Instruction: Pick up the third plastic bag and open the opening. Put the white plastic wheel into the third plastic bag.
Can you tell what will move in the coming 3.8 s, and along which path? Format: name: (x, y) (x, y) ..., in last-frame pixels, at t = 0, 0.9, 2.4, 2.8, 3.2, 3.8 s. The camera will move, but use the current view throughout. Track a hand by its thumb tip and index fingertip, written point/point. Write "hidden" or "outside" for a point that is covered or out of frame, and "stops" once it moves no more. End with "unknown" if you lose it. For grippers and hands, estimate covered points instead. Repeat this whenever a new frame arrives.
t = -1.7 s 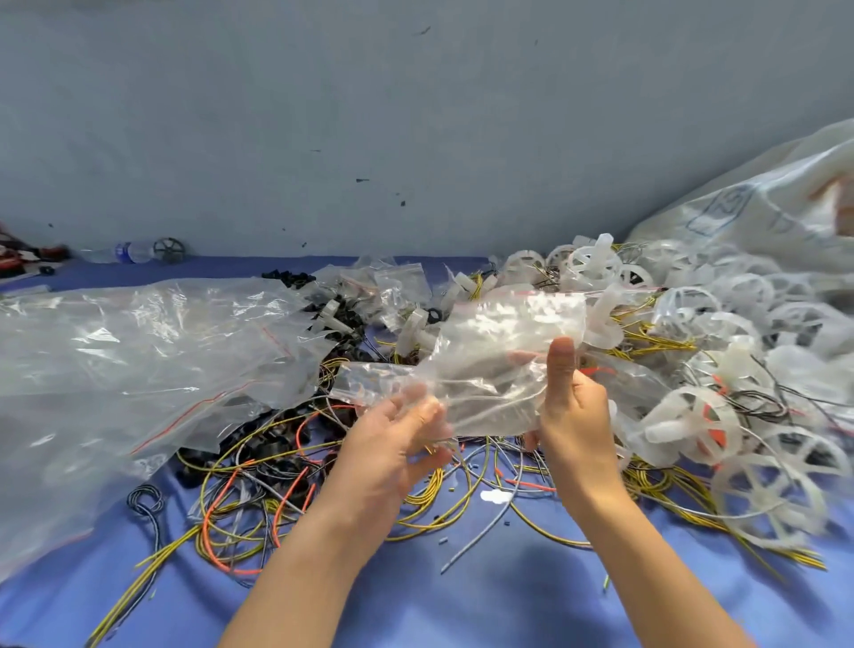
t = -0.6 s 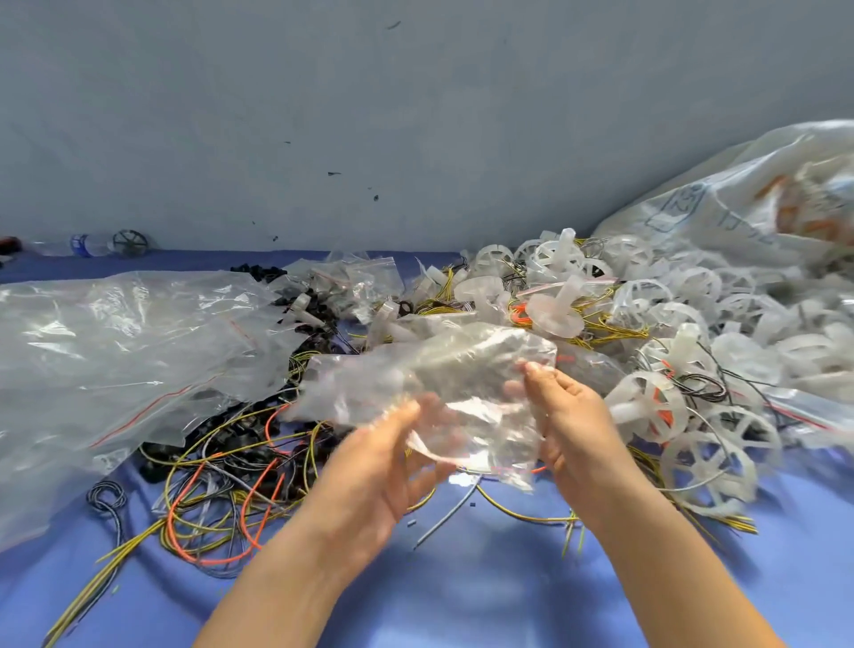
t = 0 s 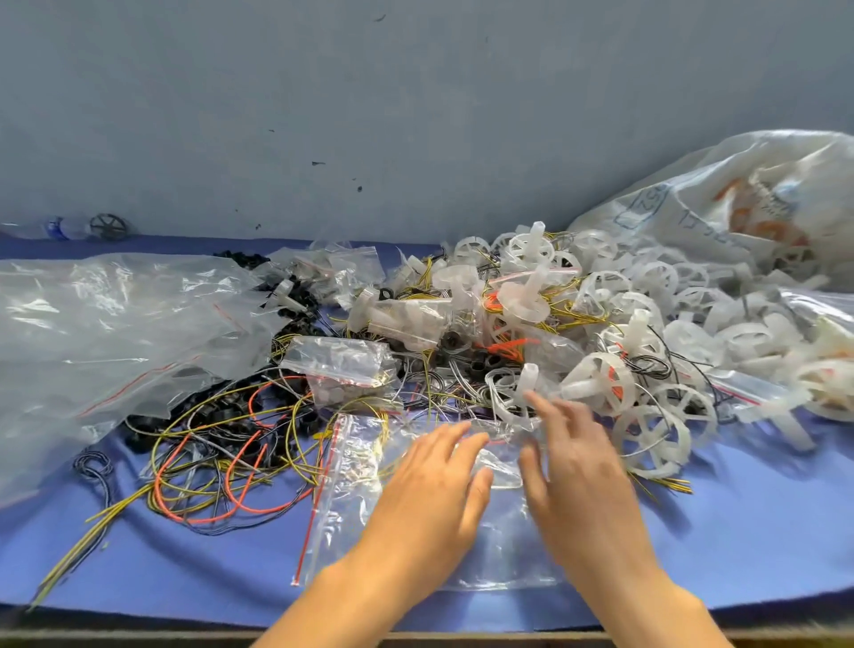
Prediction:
clear zip bag with red seal: (420, 505) (429, 505) (490, 507) (506, 506) (521, 504) (497, 511)
left hand: (490, 466)/(487, 423) (301, 438)/(322, 424) (367, 454)/(370, 403) (379, 435)/(374, 393) (547, 373)/(532, 353) (388, 336)/(408, 347)
right hand: (525, 444)/(529, 397) (503, 454)/(488, 433) (399, 441)/(383, 426) (412, 442)/(404, 431) (426, 471)/(422, 462) (418, 431)/(403, 429)

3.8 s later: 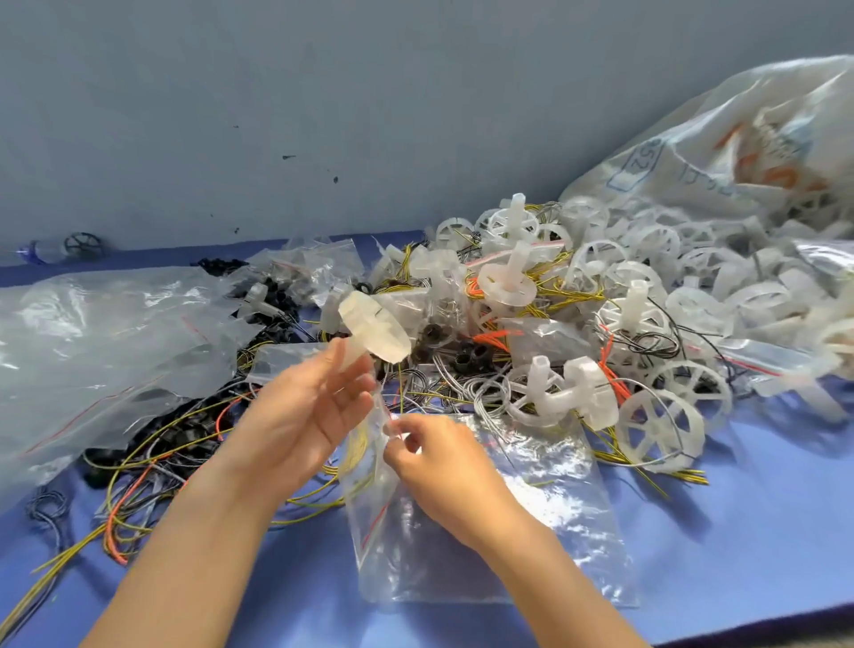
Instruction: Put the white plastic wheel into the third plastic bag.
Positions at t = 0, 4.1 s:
clear zip bag with red seal: (487, 521) (456, 510)
white plastic wheel: (534, 395) (526, 327)
left hand: (348, 339)/(372, 348) (513, 304)/(514, 306)
right hand: (394, 439)/(380, 438) (432, 414)/(436, 411)

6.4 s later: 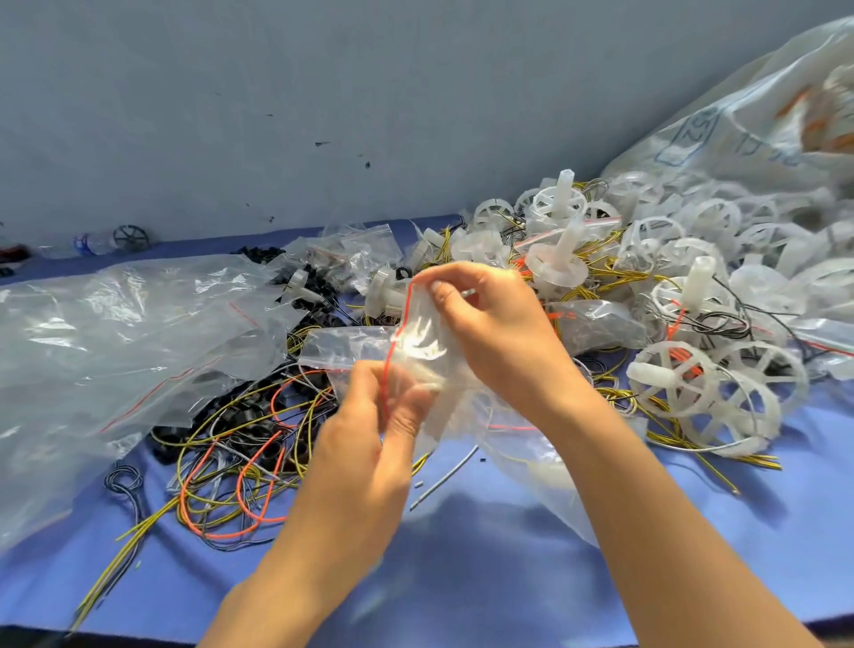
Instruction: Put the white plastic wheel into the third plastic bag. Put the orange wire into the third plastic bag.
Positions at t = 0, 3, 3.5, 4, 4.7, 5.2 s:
clear zip bag with red seal: (480, 421) (459, 480) (466, 484) (473, 467) (460, 474) (460, 474)
white plastic wheel: (550, 474) (555, 502) (564, 495) (567, 480) (554, 489) (554, 489)
white plastic wheel: (438, 387) hidden hidden (469, 479) (463, 469) (463, 469)
coiled gray-white wire: hidden hidden hidden hidden (559, 359) (564, 334)
right hand: (434, 284)/(407, 282) (451, 383)/(479, 421) (463, 377)/(484, 406) (566, 368)/(538, 347) (579, 344)/(549, 321) (588, 320)/(564, 286)

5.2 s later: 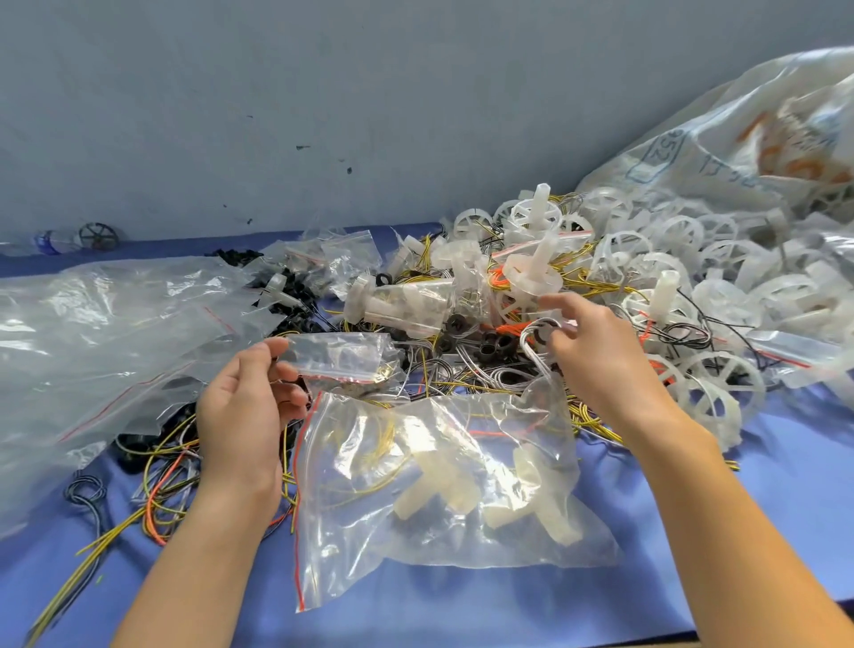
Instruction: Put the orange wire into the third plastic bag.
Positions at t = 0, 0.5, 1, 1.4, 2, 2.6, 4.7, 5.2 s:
clear zip bag with red seal: (440, 484) (440, 484) (440, 484) (440, 484) (440, 484) (440, 484) (451, 499) (416, 492)
white plastic wheel: (538, 497) (538, 497) (538, 497) (538, 497) (538, 497) (538, 497) hidden (501, 514)
white plastic wheel: (442, 481) (442, 481) (442, 481) (442, 481) (442, 481) (442, 481) (468, 522) (452, 510)
coiled gray-white wire: (538, 342) (509, 289) (408, 274) (419, 310) (398, 284) (332, 352) hidden hidden
left hand: (260, 345)/(285, 343) (406, 259)/(426, 282) (389, 289)/(416, 290) (385, 306)/(415, 293) (367, 288)/(403, 290) (291, 362)/(323, 374) unknown
right hand: (561, 329)/(538, 295) (530, 270)/(522, 231) (470, 257)/(453, 229) (465, 323)/(444, 326) (396, 327)/(378, 316) (315, 378)/(337, 378) (353, 383)/(369, 411) (401, 388)/(409, 409)

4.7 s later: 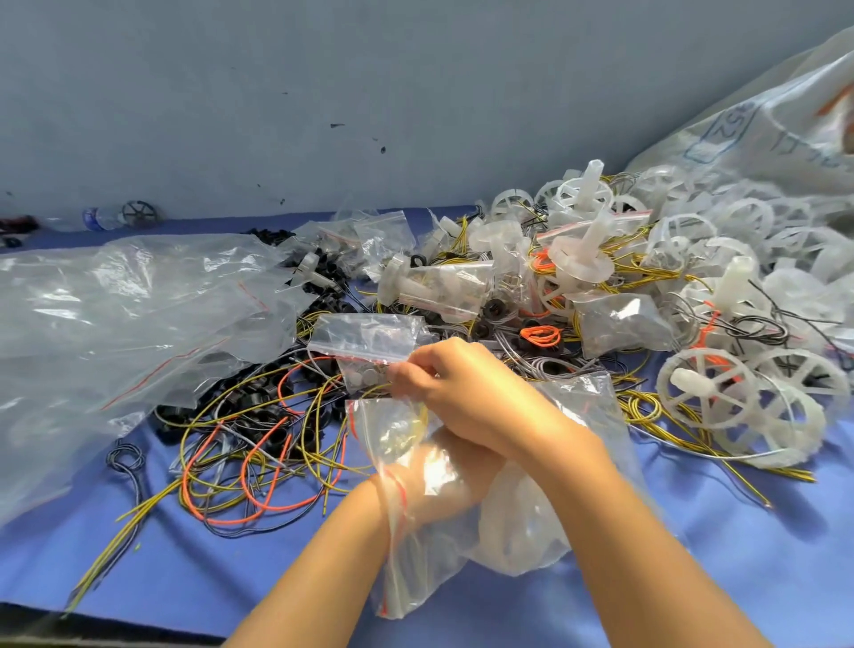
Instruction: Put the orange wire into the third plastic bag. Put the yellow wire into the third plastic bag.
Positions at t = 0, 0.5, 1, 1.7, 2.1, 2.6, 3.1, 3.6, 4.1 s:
clear zip bag with red seal: (494, 494) (453, 484) (483, 496) (471, 509) stops
white plastic wheel: hidden (548, 515) (577, 521) hidden hidden hidden hidden hidden hidden
white plastic wheel: (514, 521) (494, 505) (516, 519) stops
coiled yellow wire: (407, 425) (407, 425) (393, 400) (373, 364) (362, 354) (378, 303) (392, 290) (396, 295) (431, 317)
right hand: (389, 365)/(403, 396) (437, 373)/(444, 395) (459, 396)/(464, 408) (404, 373)/(404, 338) (391, 326)/(389, 318) (421, 296)/(409, 298) (438, 287)/(425, 278) (443, 296)/(419, 283) (456, 291)/(441, 298)

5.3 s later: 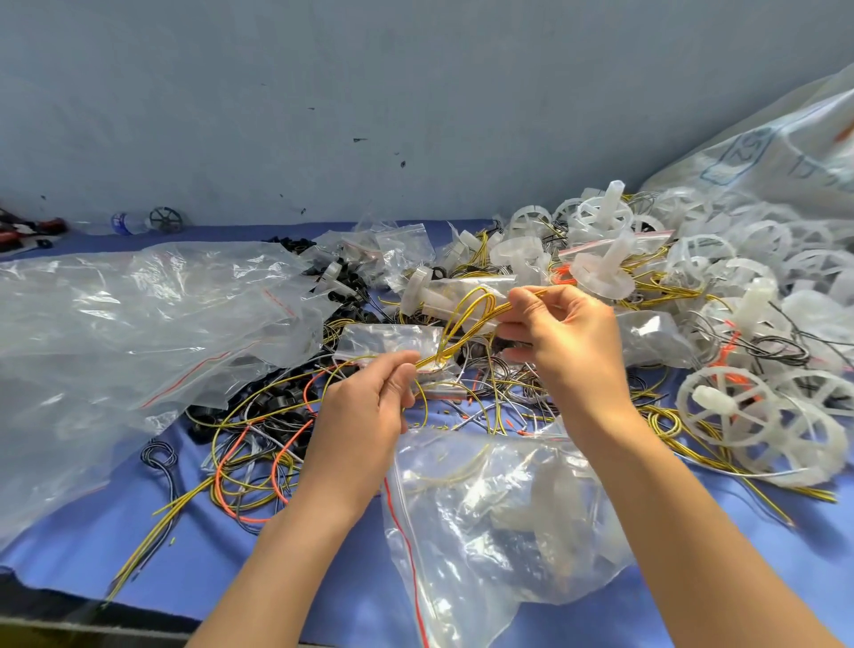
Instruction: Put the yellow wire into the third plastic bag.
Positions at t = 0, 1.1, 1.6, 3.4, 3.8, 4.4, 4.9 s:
clear zip bag with red seal: (507, 528) (507, 528) (507, 528) (512, 505) (548, 504) (517, 501) (484, 491)
white plastic wheel: hidden hidden hidden hidden hidden (613, 512) (596, 524)
white plastic wheel: (554, 518) (554, 518) (554, 518) (554, 518) (551, 542) (548, 501) (528, 507)
coiled yellow wire: (470, 321) (371, 308) (371, 311) (450, 460) (502, 449) (572, 434) hidden
left hand: (406, 366)/(425, 362) (372, 309)/(398, 319) (351, 321)/(371, 321) (436, 448)/(456, 471) unknown
right hand: (513, 291)/(511, 297) (403, 347)/(383, 338) (395, 349)/(372, 347) (411, 390)/(383, 387) (402, 403)/(367, 396) (569, 298)/(536, 282) (508, 406)/(516, 429)

